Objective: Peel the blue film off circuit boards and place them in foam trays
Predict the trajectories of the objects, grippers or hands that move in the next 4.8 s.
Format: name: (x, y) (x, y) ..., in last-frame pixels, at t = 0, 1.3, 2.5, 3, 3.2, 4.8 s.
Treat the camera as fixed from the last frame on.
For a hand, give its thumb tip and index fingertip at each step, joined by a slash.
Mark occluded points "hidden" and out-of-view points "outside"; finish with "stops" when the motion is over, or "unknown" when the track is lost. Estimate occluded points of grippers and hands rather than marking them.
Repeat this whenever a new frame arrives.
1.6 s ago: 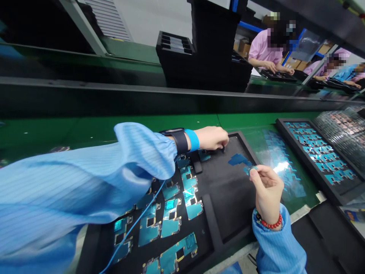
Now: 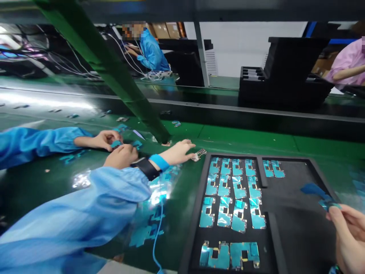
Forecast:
blue film piece: hidden (229, 199) (214, 201) stops
circuit board: (199, 155) (196, 179) (212, 202) stops
left hand: (194, 153)/(195, 146) (198, 177)/(199, 183) (207, 209)/(216, 192) (205, 210)/(214, 192) (206, 211)/(214, 194) (205, 213)/(213, 193)

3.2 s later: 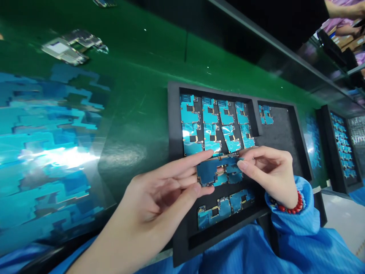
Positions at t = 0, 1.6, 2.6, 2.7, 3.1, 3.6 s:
blue film piece: (218, 168) (215, 169) (210, 171) (210, 169) (288, 125) (277, 118)
circuit board: (218, 170) (215, 170) (210, 171) (210, 170) (288, 125) (277, 118)
left hand: (208, 184)/(210, 155) (205, 186)/(207, 153) (206, 176)/(198, 159) (205, 176)/(197, 159) unknown
right hand: (238, 163)/(242, 166) (235, 164)/(239, 165) (235, 161)/(242, 164) (236, 160)/(243, 162) (290, 121)/(281, 120) (273, 127)/(273, 117)

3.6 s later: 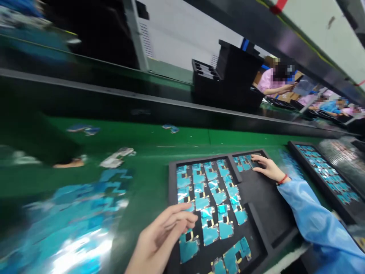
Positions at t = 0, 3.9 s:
circuit board with blue film: (84, 130) (256, 180)
right hand: (253, 169)/(251, 160) (255, 182)/(248, 175)

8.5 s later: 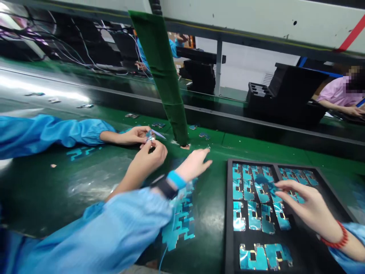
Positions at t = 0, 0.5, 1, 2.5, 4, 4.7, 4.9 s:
blue film piece: (266, 183) (304, 193) (337, 202) (350, 203) (341, 205) (341, 204) (345, 200)
circuit board with blue film: (204, 136) (202, 133) hidden (319, 202) (308, 193) stops
circuit board with blue film: hidden hidden hidden hidden (216, 131) (251, 138) (266, 141)
left hand: (209, 161)/(208, 151) (207, 138)/(202, 134) unknown

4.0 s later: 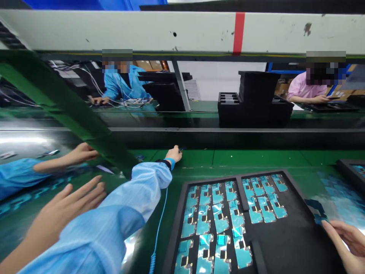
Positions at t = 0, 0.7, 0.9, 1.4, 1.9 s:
circuit board with blue film: (181, 150) (213, 151) (228, 151) (292, 201) (291, 203)
right hand: (323, 225)/(330, 224) (323, 226)/(327, 226) (327, 224)/(328, 225) (328, 221)/(328, 222) (332, 222)/(330, 225)

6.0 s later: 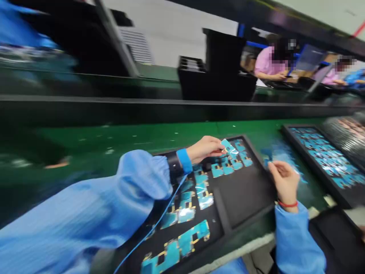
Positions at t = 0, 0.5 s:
circuit board with blue film: (229, 148) (249, 172)
left hand: (227, 145)/(226, 148) (252, 179)/(248, 181)

